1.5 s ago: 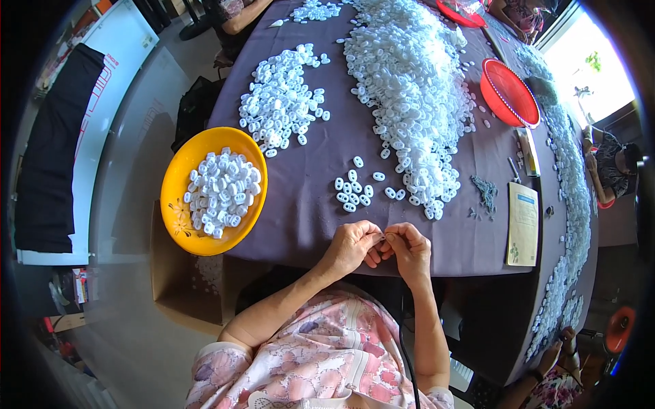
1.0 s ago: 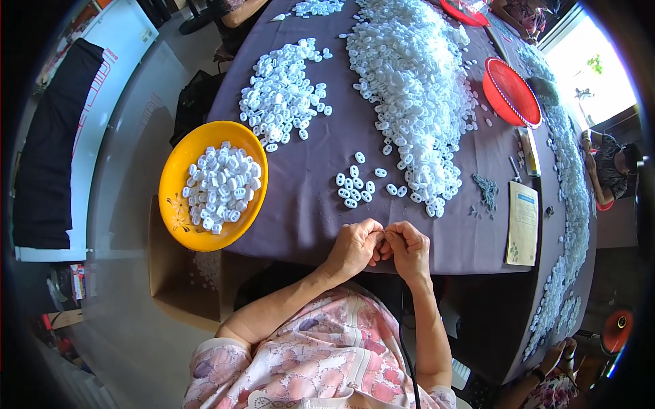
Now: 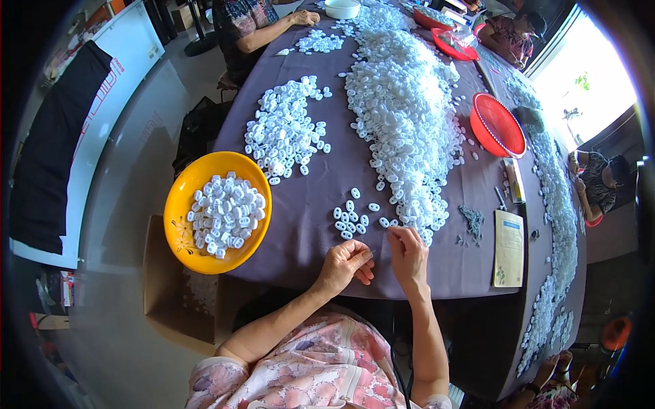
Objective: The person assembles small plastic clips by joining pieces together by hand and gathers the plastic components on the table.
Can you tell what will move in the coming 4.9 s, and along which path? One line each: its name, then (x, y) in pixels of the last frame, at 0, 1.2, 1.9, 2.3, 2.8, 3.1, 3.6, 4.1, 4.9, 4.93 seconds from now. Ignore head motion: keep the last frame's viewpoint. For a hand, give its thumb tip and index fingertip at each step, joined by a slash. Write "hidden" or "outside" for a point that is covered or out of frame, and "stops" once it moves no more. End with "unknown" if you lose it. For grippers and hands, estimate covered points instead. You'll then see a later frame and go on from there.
white oval clip shell: (384, 222) (378, 249) (382, 252) (381, 253) (378, 253) stops
right hand: (391, 236)/(389, 231) (382, 251)/(380, 246) (384, 252)/(378, 245) (385, 251)/(377, 245) (380, 252)/(378, 246) (378, 254)/(378, 248) (373, 260)/(380, 245) stops

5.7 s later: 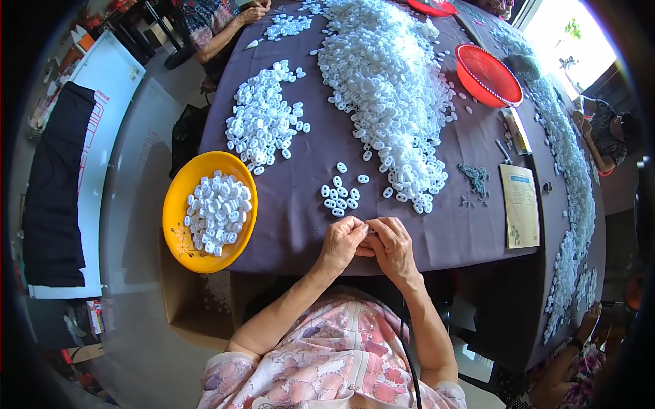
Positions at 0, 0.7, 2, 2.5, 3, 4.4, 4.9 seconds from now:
right hand: (372, 236)/(371, 223) (373, 234)/(372, 221) (462, 207)/(462, 201) (437, 229)/(448, 212) (441, 234)/(450, 217) (446, 225)/(446, 220) (443, 225)/(444, 221)

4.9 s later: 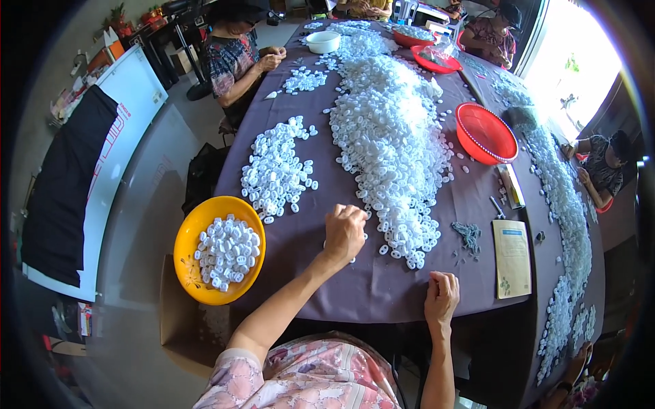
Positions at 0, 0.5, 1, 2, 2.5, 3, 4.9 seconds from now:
small plastic clip insert: hidden hidden (368, 256) (372, 287) stops
left hand: (364, 221)/(365, 220) (366, 209)/(366, 203) (370, 250)/(370, 250) (370, 285)/(372, 282) stops
right hand: (434, 279)/(435, 275) (434, 279)/(434, 275) (431, 281)/(431, 277) (378, 289)/(377, 283) stops

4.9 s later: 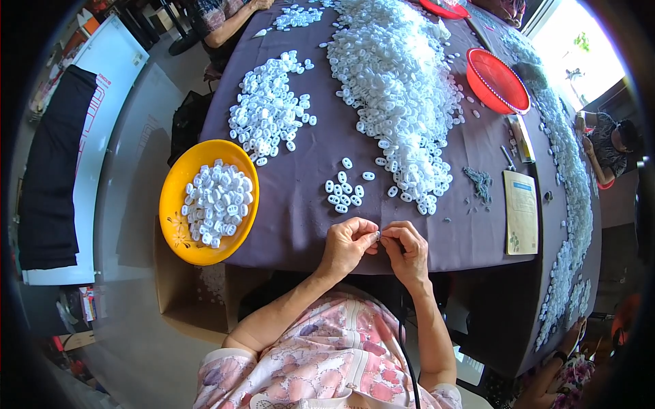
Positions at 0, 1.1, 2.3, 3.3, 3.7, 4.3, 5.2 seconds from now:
white oval clip shell: (359, 190) (359, 190) hidden (381, 216) (376, 218) (378, 219) (379, 226)
small plastic clip insert: (378, 235) (377, 232) (368, 226) (376, 223) (373, 222) hidden hidden
right hand: (386, 237)/(387, 234) (387, 235)/(387, 229) (369, 196)/(365, 191) (384, 219)/(383, 211) (379, 223)/(378, 213) (375, 230)/(378, 212) (371, 229)/(377, 216)

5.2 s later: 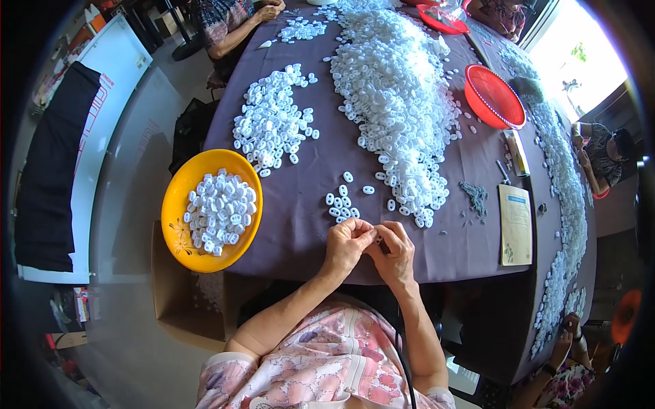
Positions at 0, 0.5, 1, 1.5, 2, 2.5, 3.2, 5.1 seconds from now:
white oval clip shell: (378, 237) (375, 236) (374, 235) (376, 237) (285, 212) hidden hidden hidden
left hand: (374, 229)/(373, 232) (371, 232)/(370, 233) (370, 231)/(369, 233) (370, 230)/(371, 228) (277, 205)/(279, 202) (311, 215)/(314, 212) (406, 239)/(404, 236) (377, 167)/(380, 161)
right hand: (369, 241)/(375, 228) (371, 240)/(375, 230) (370, 239)/(374, 230) (369, 242)/(374, 228) (440, 237)/(442, 234) (441, 232)/(443, 231) (409, 241)/(414, 234) (406, 238)/(408, 235)

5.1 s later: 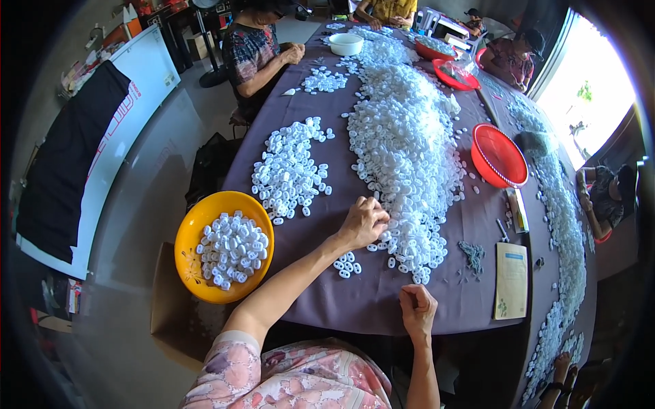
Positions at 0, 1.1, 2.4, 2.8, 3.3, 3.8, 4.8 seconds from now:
bunch of white oval clip shells: (347, 264) (344, 259) (319, 241) (305, 216) (306, 225) stops
left hand: (383, 225)/(386, 220) (353, 276)/(357, 256) (344, 250)/(346, 242) (323, 220)/(324, 220) (364, 271)/(369, 260) (363, 284)/(362, 270) (326, 239)/(325, 235)

